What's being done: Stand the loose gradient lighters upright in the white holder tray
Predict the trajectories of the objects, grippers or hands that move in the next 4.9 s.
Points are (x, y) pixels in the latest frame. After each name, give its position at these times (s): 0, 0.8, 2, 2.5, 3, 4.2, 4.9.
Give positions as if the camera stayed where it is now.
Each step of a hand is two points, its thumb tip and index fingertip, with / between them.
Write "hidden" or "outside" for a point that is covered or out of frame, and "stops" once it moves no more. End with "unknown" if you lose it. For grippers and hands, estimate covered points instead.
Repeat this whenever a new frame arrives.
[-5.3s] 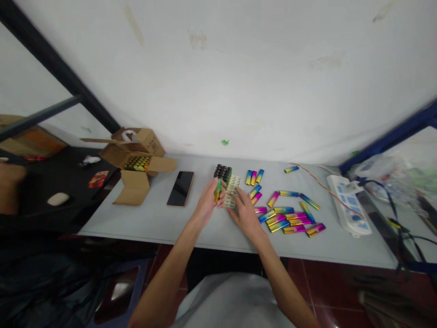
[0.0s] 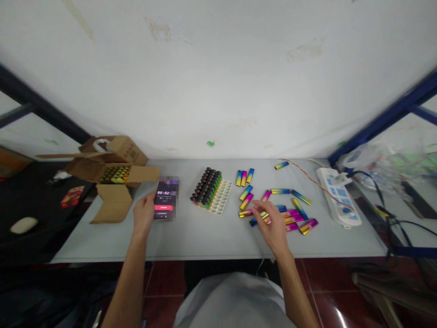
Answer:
blue-gold gradient lighter: (251, 176) (251, 176) (234, 189) (223, 191) (225, 191) (221, 172) (221, 175)
left hand: (155, 192)/(159, 196) (209, 214)/(212, 209) (240, 184)/(239, 188) (232, 185)/(225, 198) (233, 187)/(230, 200) (228, 174)/(228, 173) (225, 179)/(227, 179)
right hand: (254, 209)/(251, 204) (272, 202)/(275, 192) (270, 209)/(270, 204) (255, 204)/(257, 196) (259, 207)/(258, 201) (215, 214)/(217, 199) (215, 214)/(217, 200)

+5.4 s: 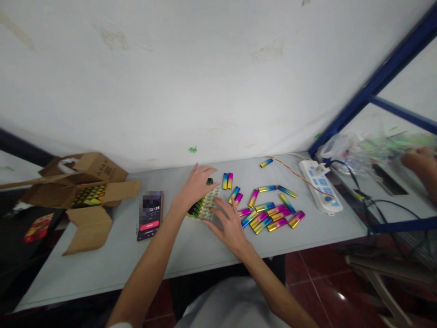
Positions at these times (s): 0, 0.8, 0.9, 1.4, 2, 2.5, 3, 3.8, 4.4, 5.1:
blue-gold gradient lighter: (234, 195) (231, 189) (225, 190) (209, 198) (211, 200) (211, 198) (203, 182) (206, 187) hidden hidden
left hand: (218, 182)/(219, 174) (234, 191)/(235, 186) (232, 191)/(229, 188) (218, 193)/(215, 203) (213, 191)/(216, 202) (209, 188)/(217, 198) (211, 179)/(211, 179) (212, 187)/(212, 185) (228, 177)/(232, 175) (239, 181)/(234, 178)
right hand: (208, 221)/(209, 209) (270, 211)/(267, 207) (266, 210)/(262, 207) (224, 215)/(221, 208) (218, 216)/(215, 211) (216, 217)/(214, 209) (211, 221)/(210, 209) stops

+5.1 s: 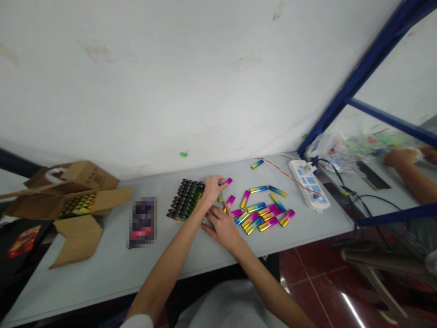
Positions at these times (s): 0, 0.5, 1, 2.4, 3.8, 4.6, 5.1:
blue-gold gradient lighter: (220, 192) (222, 190) (206, 191) (198, 197) (189, 192) (196, 195) (197, 193)
left hand: (230, 184)/(226, 181) (230, 187)/(225, 183) (210, 182)/(210, 182) (202, 192)/(202, 203) (198, 189)/(191, 189) (199, 195)/(202, 192) (200, 195)/(204, 187)

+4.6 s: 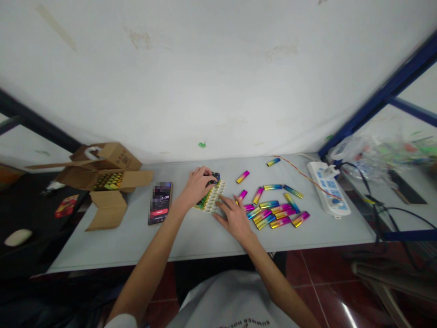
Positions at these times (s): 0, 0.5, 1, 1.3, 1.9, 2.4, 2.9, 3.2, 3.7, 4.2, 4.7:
blue-gold gradient lighter: (273, 187) (273, 187) (273, 187) (273, 187) (273, 186) (258, 185) (230, 196) (222, 192) (220, 194) stops
left hand: (214, 184)/(217, 182) (215, 184)/(219, 178) (208, 185)/(204, 172) (212, 182)/(206, 168) (207, 177)/(205, 167) (241, 193)/(240, 187) (237, 201)/(232, 202) (230, 195)/(230, 192) (221, 183)/(223, 200) (221, 185)/(223, 199) (219, 187)/(222, 198)
right hand: (215, 214)/(215, 204) (213, 214)/(215, 204) (215, 211)/(215, 201) (217, 211)/(217, 200) (275, 187)/(271, 181) (262, 185)/(258, 185) (243, 187)/(241, 187) (242, 193)/(239, 193) (233, 205)/(230, 204) stops

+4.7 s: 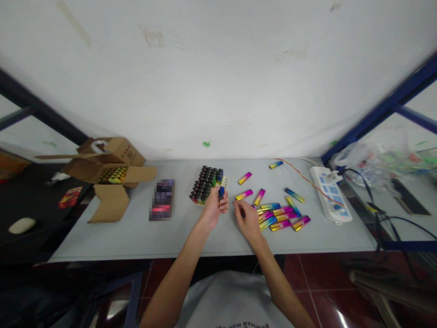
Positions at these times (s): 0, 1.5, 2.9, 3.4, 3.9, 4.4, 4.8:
blue-gold gradient lighter: (221, 193) (214, 183) hidden hidden hidden hidden hidden
blue-gold gradient lighter: (253, 213) (253, 213) (253, 213) (253, 213) (253, 213) (255, 211) (241, 201)
left hand: (222, 186)/(224, 197) (218, 184)/(220, 183) (209, 183)/(203, 170) (209, 181)/(202, 168) (243, 207)/(245, 204) (250, 215)/(252, 211) (242, 205)/(242, 200)
right hand: (236, 206)/(233, 206) (220, 214)/(216, 209) (215, 209)/(215, 193) (217, 209)/(217, 192) (282, 205)/(279, 201) (280, 209)/(276, 205) (277, 208)/(272, 206)

